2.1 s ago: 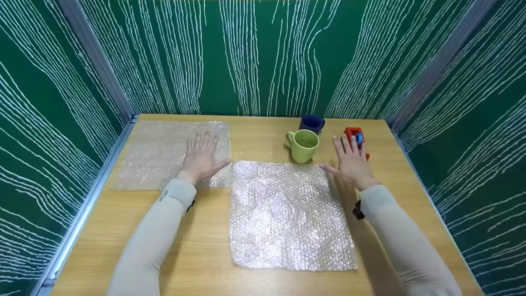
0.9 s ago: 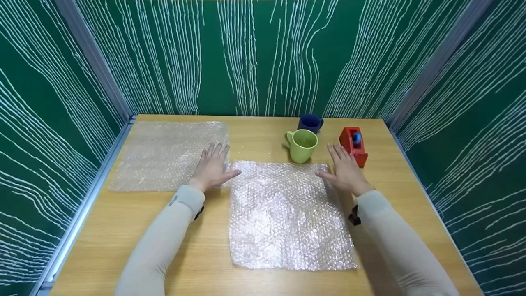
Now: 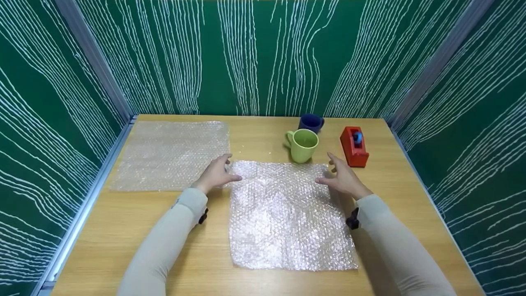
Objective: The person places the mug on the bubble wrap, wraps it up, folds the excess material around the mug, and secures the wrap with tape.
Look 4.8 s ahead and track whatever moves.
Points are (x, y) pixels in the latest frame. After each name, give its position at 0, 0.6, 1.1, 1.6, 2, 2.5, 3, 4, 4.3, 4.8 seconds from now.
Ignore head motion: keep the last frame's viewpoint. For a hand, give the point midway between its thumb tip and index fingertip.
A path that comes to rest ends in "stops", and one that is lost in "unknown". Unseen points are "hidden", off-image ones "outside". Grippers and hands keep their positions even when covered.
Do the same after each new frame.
left hand: (247, 164) (248, 173) (246, 173) (244, 173) stops
right hand: (332, 164) (330, 174) (328, 184) (326, 180) (325, 167) (324, 152) (325, 143) (320, 135) (319, 135) (315, 137)

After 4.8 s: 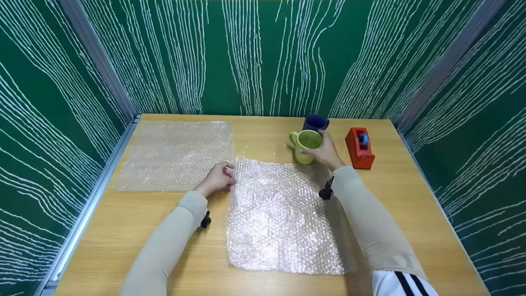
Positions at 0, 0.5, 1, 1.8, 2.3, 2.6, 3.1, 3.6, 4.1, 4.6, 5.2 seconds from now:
light green mug: (307, 146) (307, 146) (308, 143) (302, 150) (296, 158) (294, 164) (287, 177) (282, 186) (281, 191) stops
bubble wrap sheet: (287, 217) (286, 216) (286, 216) (283, 212) stops
left hand: (246, 175) (246, 174) (246, 174) (243, 171) (241, 170) (241, 170) (241, 169) (240, 169) (239, 169) (243, 164) (247, 154)
right hand: (320, 138) (320, 139) (321, 136) (315, 144) (309, 153) (306, 160) (298, 172) (293, 182) (292, 187) stops

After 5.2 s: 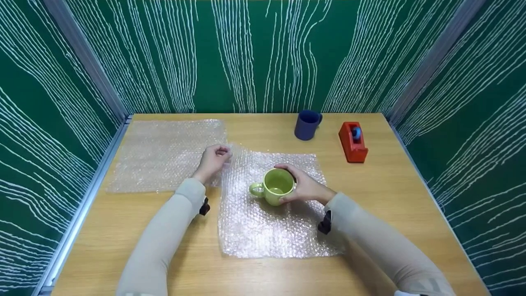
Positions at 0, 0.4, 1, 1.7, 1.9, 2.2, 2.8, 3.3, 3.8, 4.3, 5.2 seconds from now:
left hand: (241, 151) (245, 147) (257, 145) (274, 153) (279, 156) (284, 163) (287, 168) (285, 166) (285, 170) (284, 174) (279, 173)
right hand: (287, 182) (287, 182) (287, 181) (292, 171) (293, 162) (292, 160) (294, 169) (296, 178) (296, 181) (294, 175) (290, 168)

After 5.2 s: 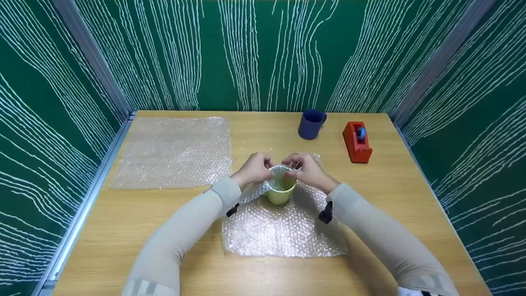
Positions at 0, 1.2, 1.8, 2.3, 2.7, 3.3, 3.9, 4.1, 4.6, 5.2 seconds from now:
bubble wrap sheet: (282, 209) (277, 204) (276, 204) (277, 204) (277, 204) (275, 203) (274, 201) (273, 201) stops
right hand: (293, 168) (309, 186) (316, 208) (323, 222) (325, 222) (319, 211) (321, 191) (318, 186) (311, 178) (306, 174)

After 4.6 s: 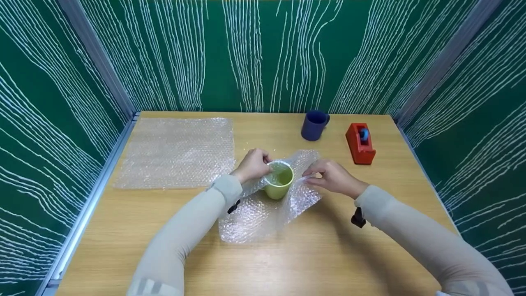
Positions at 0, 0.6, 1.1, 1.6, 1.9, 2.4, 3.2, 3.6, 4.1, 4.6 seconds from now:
bubble wrap sheet: (274, 202) (272, 203) (271, 202) (267, 202) (266, 201) stops
left hand: (281, 167) (282, 168) (283, 168) (283, 167) (284, 167) (280, 154) (277, 162) (276, 163) (280, 161) (284, 167)
right hand: (314, 179) (309, 175) (305, 170) (304, 164) (299, 167) (295, 160) (290, 161) (289, 170) (286, 183) (286, 186)

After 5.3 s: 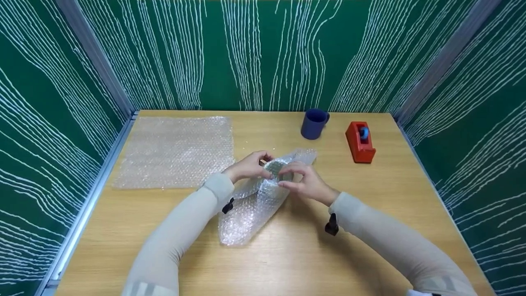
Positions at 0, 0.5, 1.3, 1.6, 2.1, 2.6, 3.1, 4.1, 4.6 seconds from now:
right hand: (289, 178) (303, 166) (302, 165) (302, 166) (301, 165) (302, 164) (299, 166) stops

